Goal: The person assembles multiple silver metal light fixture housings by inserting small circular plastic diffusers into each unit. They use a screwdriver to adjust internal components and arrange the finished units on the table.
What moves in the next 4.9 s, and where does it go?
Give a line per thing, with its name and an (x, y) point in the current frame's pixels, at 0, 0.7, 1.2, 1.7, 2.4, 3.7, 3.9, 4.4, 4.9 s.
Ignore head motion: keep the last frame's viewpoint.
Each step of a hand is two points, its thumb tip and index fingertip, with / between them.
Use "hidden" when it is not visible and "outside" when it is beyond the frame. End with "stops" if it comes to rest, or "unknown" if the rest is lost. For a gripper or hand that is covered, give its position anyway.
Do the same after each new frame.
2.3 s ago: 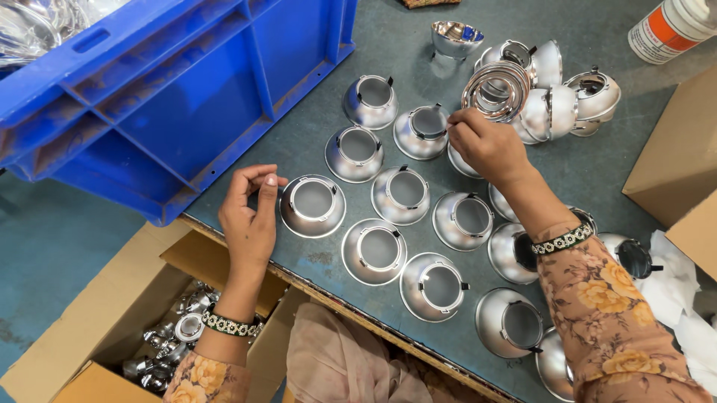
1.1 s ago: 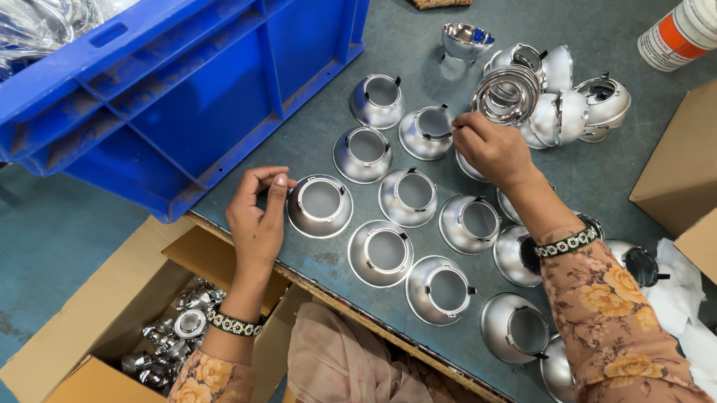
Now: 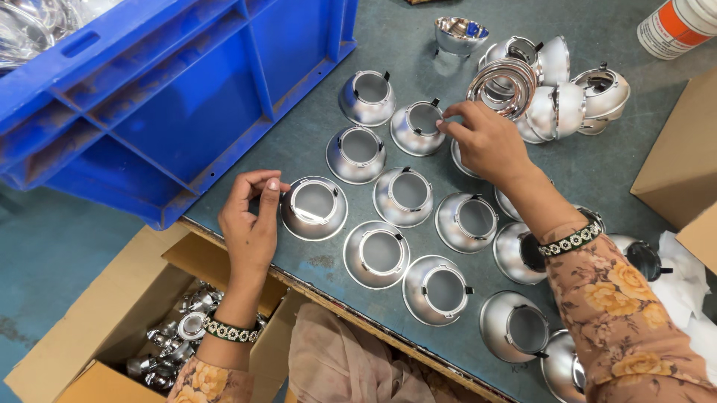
stack of white paper squares: (705, 341) (705, 341) (705, 341) (705, 341) (708, 344) outside outside outside (446, 402)
right hand: (458, 133)/(443, 127) (497, 140)/(494, 130) outside outside (708, 360)/outside outside outside outside outside/(467, 391)

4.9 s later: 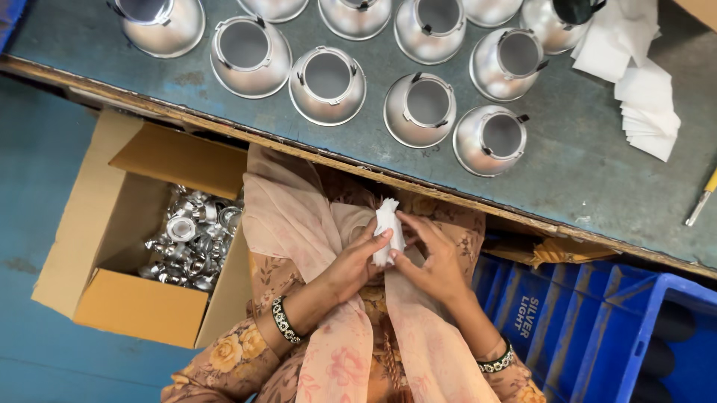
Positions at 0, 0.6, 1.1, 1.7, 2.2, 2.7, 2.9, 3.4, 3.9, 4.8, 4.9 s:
stack of white paper squares: (388, 231) (378, 230) (310, 228) (363, 227) (373, 222) (381, 221) (394, 223) (391, 230) (386, 226) (365, 223) (386, 219)
left hand: (384, 231)/(395, 216) (371, 238)/(370, 228) (317, 237)/(323, 220) (359, 239)/(368, 213) (366, 230)/(374, 209) (372, 232)/(378, 214) (376, 235)/(379, 215) (381, 240)/(379, 218) (371, 232)/(378, 223) (341, 224)/(354, 213) (350, 219)/(360, 201)
right hand: (394, 254)/(399, 213) (385, 234)/(387, 226) (443, 247)/(440, 244) (422, 235)/(421, 220) (370, 258)/(381, 214) (379, 249)/(391, 208) (389, 241)/(396, 209) (383, 251)/(389, 218) (396, 233)/(393, 214) (417, 225)/(414, 214) (409, 216)/(404, 208)

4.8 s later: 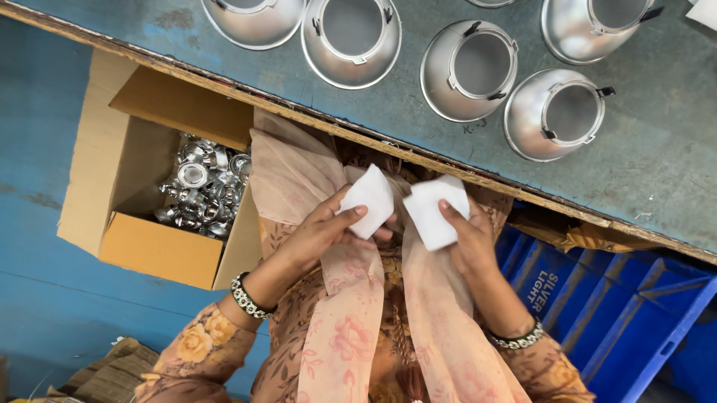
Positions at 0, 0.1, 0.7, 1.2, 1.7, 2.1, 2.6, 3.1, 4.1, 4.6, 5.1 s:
stack of white paper squares: (387, 205) (410, 200) (401, 208) (393, 214) (392, 218) (392, 224) (392, 226) (387, 227) (397, 180) (395, 170) (412, 168)
left hand: (359, 208)/(374, 193) (369, 202)/(381, 180) (381, 215)/(379, 197) (379, 202)/(376, 193) (367, 208)/(366, 202) (367, 217)/(370, 206) (374, 217)/(369, 207) (334, 160)/(331, 149) (581, 233)/(581, 231) (560, 180)/(559, 165) (570, 217)/(564, 198)
right hand: (444, 205)/(441, 193) (435, 196)/(429, 185) (400, 216)/(395, 190) (390, 218)/(390, 192) (385, 225)/(382, 212) (382, 233)/(378, 221) (385, 236)/(379, 227) (389, 245)/(385, 232) (404, 185)/(402, 180) (414, 192)/(402, 183) (446, 192)/(418, 169)

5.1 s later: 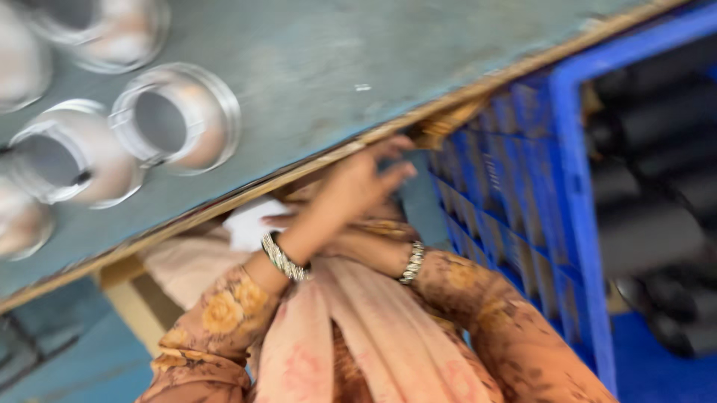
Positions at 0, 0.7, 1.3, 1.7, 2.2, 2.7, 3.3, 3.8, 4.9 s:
stack of white paper squares: (253, 224) (280, 243) (247, 263) (285, 222) (311, 199) (298, 203) (313, 197) (315, 185) (298, 96)
left hand: (407, 172)/(401, 152) (249, 233)/(249, 211) (230, 268)/(246, 232) (277, 184)/(320, 170) (268, 170)/(303, 161) (271, 172)/(303, 163) (275, 168)/(314, 166) (281, 158)/(319, 150) (241, 75)/(285, 54)
right hand: (292, 224)/(272, 213) (291, 253)/(285, 221) (249, 279)/(236, 221) (265, 296)/(230, 162) (291, 251)/(302, 169) (327, 214)/(317, 206) (336, 206)/(336, 200) (336, 194)/(340, 192) (280, 121)/(262, 69)

